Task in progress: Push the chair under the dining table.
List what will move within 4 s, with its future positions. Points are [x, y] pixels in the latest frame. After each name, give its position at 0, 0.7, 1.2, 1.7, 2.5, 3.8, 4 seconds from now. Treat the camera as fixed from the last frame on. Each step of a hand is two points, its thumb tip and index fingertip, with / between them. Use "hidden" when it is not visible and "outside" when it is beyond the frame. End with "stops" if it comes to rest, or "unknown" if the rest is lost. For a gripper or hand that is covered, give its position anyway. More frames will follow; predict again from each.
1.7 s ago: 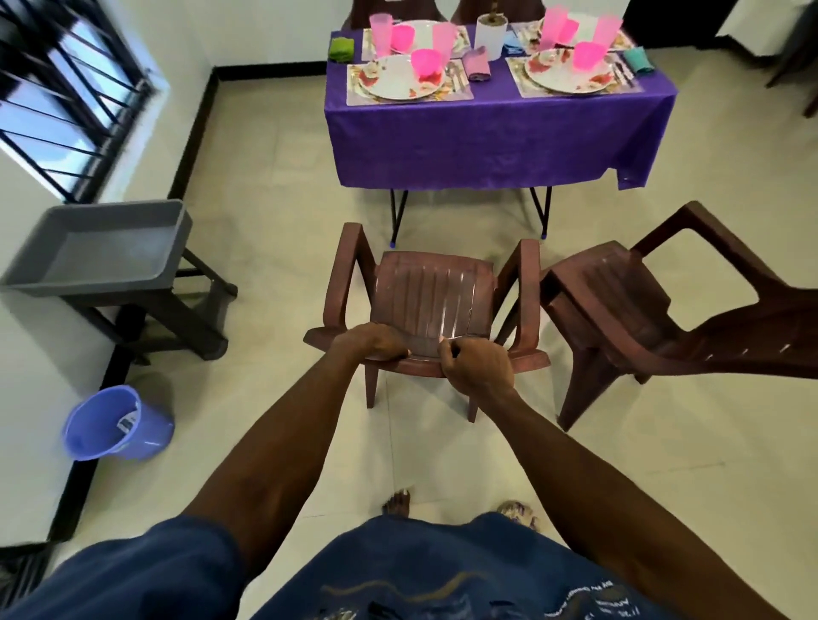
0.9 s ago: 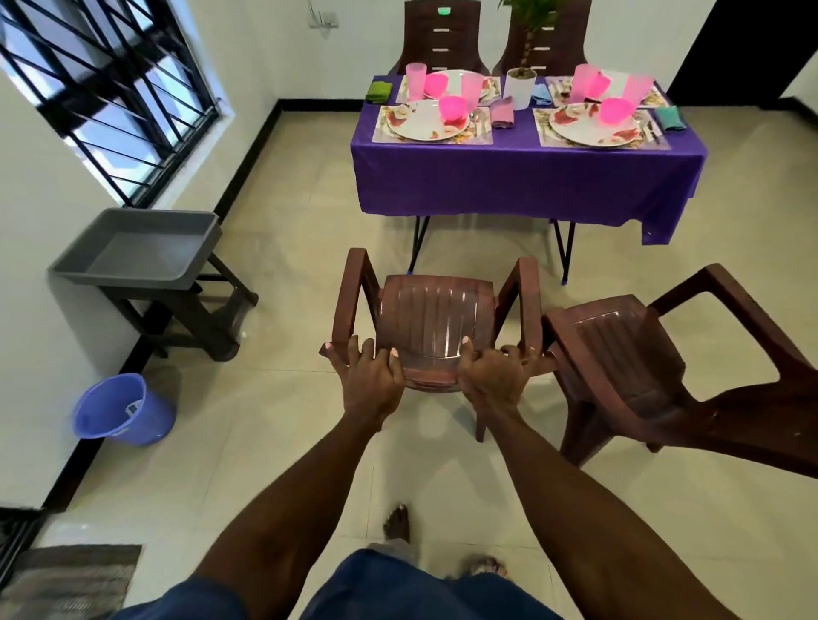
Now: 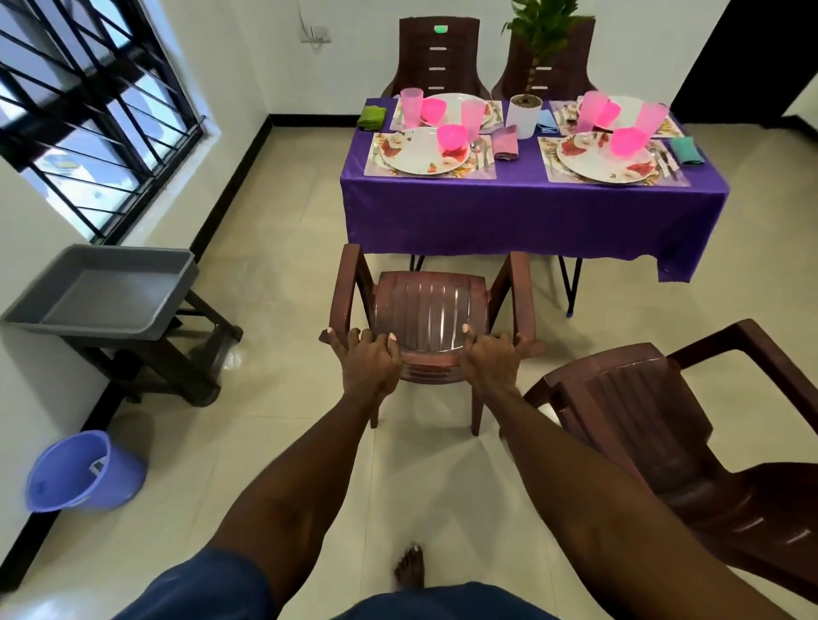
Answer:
brown plastic armchair: [431, 326] [429, 303] [427, 305] [428, 312] stops
brown plastic armchair: [684, 454] [684, 454] [684, 454] [684, 454] [659, 420] [642, 435] [646, 432]
left hand: [383, 345]/[379, 354] [388, 297]/[387, 307] [410, 314]/[390, 295] [628, 543]/[615, 534] outside outside outside
right hand: [470, 329]/[477, 364] [460, 305]/[463, 303] [464, 326]/[477, 301] [688, 549]/[680, 536] outside outside outside

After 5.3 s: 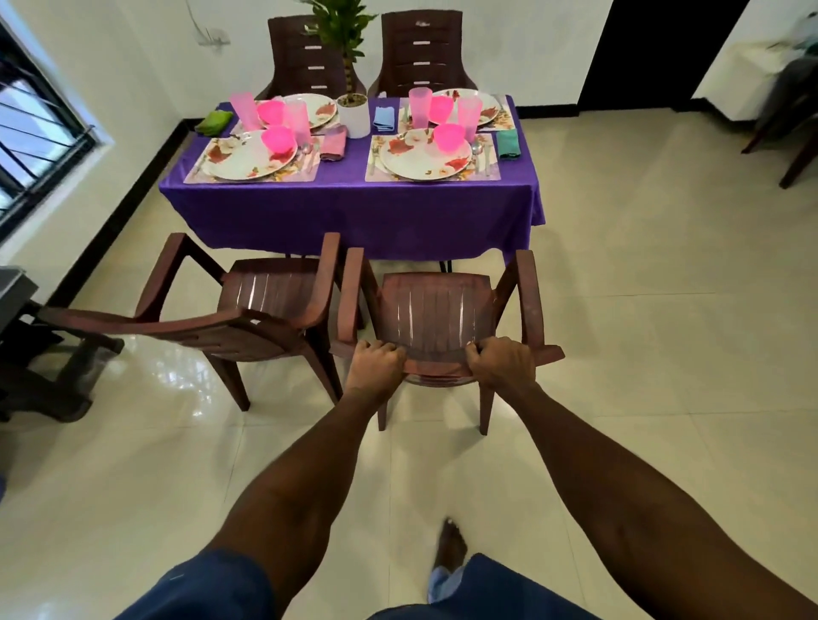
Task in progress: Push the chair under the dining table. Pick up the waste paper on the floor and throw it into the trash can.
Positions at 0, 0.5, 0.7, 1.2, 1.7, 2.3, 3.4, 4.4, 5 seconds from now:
brown plastic armchair: [437, 332] [438, 296] [437, 295] [432, 300] [428, 308] [424, 320] [434, 298] stops
left hand: [407, 364]/[401, 357] [409, 328]/[403, 322] [410, 325]/[403, 319] [407, 330]/[404, 319] [420, 340]/[401, 296] [390, 377]/[389, 319] outside outside outside
right hand: [472, 342]/[484, 366] [468, 306]/[480, 326] [468, 305]/[480, 326] [472, 314]/[481, 320] [461, 321]/[482, 304] [464, 373]/[481, 322] outside outside outside

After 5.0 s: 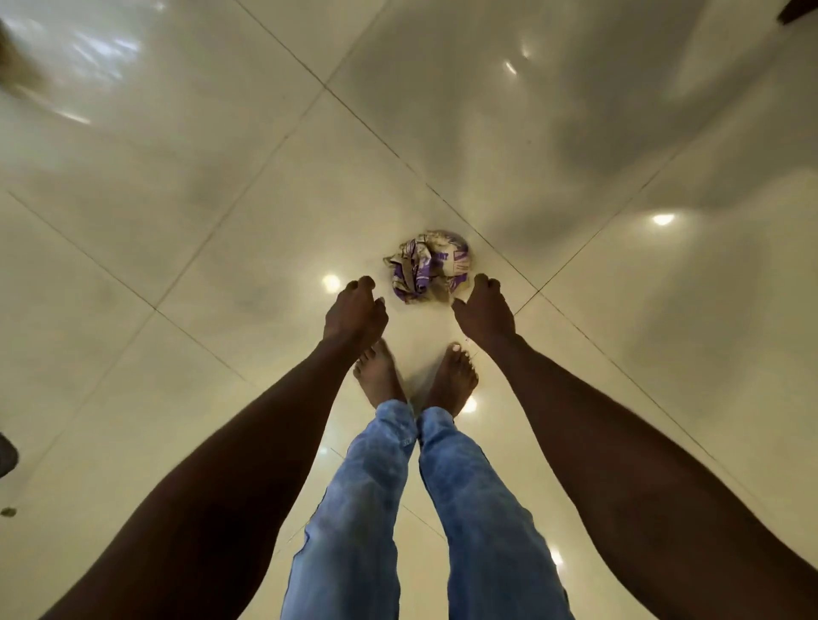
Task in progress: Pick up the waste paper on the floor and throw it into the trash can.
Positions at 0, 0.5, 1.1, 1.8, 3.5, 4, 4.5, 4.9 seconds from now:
crumpled purple and tan paper: [428, 266] [418, 271] [268, 74] outside outside stops
left hand: [379, 297]/[368, 282] [371, 283]/[362, 271] outside unknown
right hand: [454, 301]/[476, 283] [444, 274]/[455, 272] outside/[272, 97] unknown

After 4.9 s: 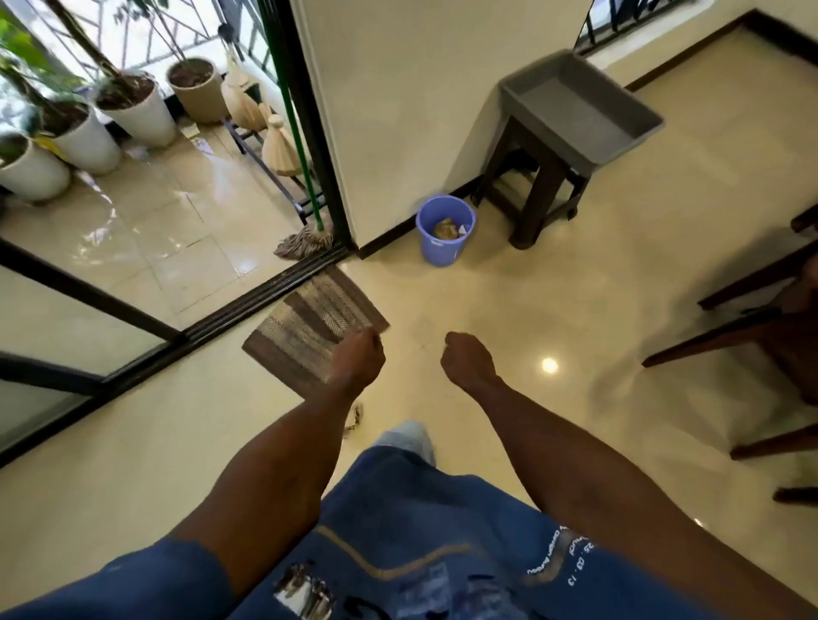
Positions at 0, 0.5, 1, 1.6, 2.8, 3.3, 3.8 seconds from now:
crumpled tan paper: [353, 417] [353, 417] [353, 417] [346, 420] [379, 318] [455, 236] [462, 171]
left hand: [372, 340]/[374, 346] [269, 413]/[274, 416] [280, 410]/[283, 413] [314, 424]/[312, 420] [311, 313]/[317, 317] [402, 224]/[405, 230] [426, 152]/[428, 158]
right hand: [453, 352]/[449, 351] [357, 420]/[353, 420] [333, 415]/[333, 410] [330, 426]/[339, 417] [367, 316]/[377, 314] [450, 226]/[460, 240] [463, 156]/[465, 165]

